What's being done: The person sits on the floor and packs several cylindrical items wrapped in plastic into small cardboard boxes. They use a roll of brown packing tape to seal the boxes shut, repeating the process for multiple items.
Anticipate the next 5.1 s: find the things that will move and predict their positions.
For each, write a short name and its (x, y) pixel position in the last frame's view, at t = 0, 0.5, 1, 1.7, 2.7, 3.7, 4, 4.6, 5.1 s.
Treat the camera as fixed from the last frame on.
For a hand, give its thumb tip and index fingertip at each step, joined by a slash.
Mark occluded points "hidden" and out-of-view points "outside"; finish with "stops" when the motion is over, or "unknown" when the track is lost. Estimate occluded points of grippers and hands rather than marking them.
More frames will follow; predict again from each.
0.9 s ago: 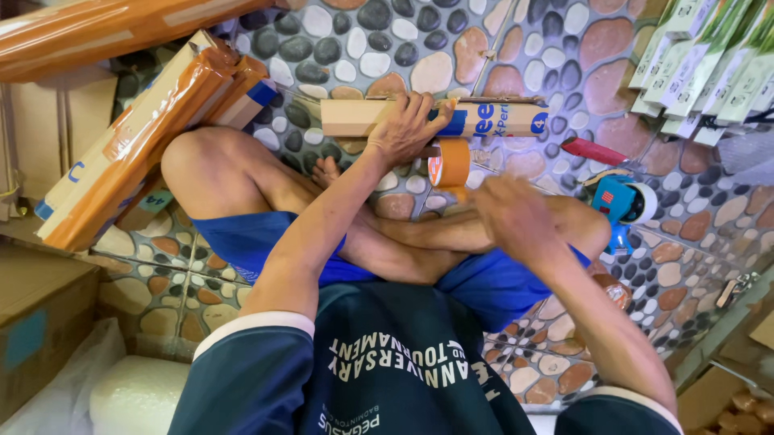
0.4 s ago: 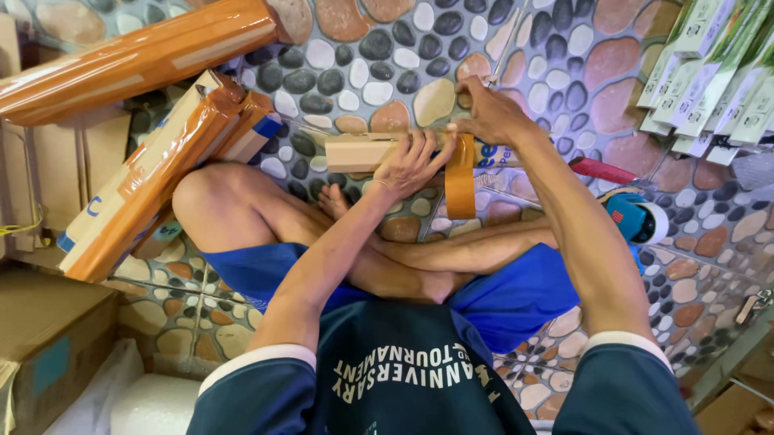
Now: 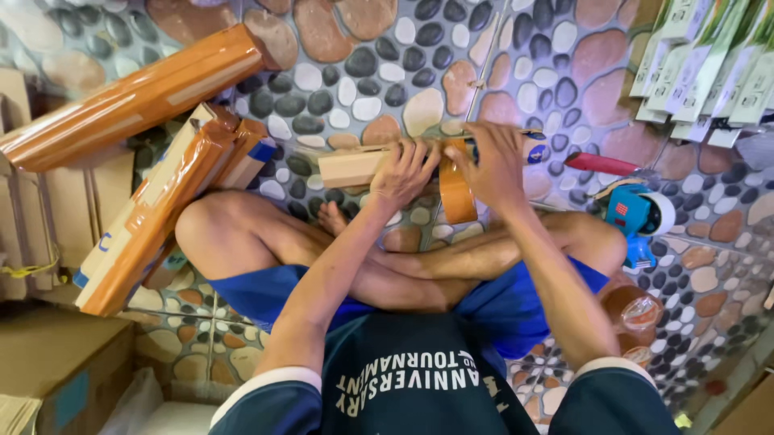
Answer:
long cardboard box: (429, 158) (429, 138) (464, 223) (381, 153) (412, 108) (579, 203) (475, 156) (333, 126) (327, 104)
brown packing tape roll: (458, 193) (469, 198) (473, 241) (498, 197) (501, 203) (629, 274) (520, 210) (445, 207) (446, 200)
left hand: (426, 162)/(433, 141) (419, 152)/(431, 101) (463, 202)/(460, 201) (405, 160)/(396, 138) (357, 84)/(380, 31) (574, 252)/(611, 146) (460, 220)/(455, 65) (230, 34)/(221, 34) (421, 180)/(456, 170)
right hand: (448, 152)/(461, 127) (462, 215)/(468, 189) (451, 244)/(463, 236) (481, 213)/(486, 194) (493, 210)/(513, 210) (638, 277)/(634, 284) (549, 177)/(547, 209) (421, 203)/(448, 214) (435, 209)/(450, 210)

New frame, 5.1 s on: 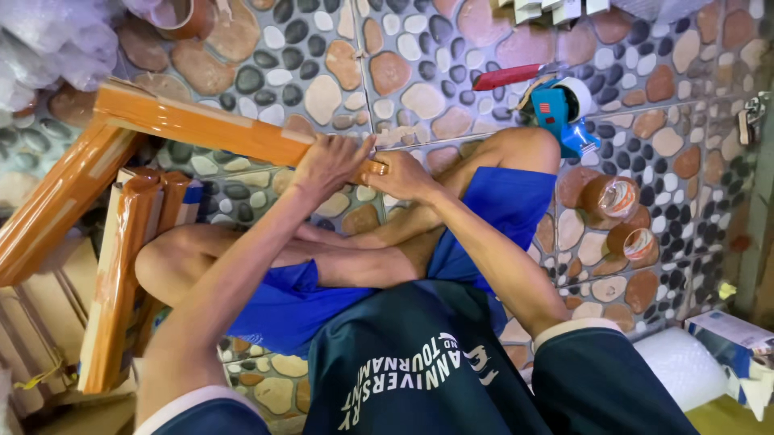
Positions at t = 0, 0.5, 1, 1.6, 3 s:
long cardboard box: (230, 130) (91, 287) (83, 316) (34, 326) (358, 42)
brown packing tape roll: (373, 169) (275, 189) (293, 210) (281, 214) (239, 215)
red utility knife: (508, 76) (508, 76) (508, 76) (396, 144) hidden
left hand: (348, 163)/(371, 140) (250, 206)/(257, 182) (249, 229)/(262, 217) (240, 229)/(253, 221) (291, 198)/(313, 184)
right hand: (363, 180)/(380, 177) (266, 195)/(289, 190) (369, 108)/(376, 103) (395, 151)/(384, 129) (362, 121)/(382, 83)

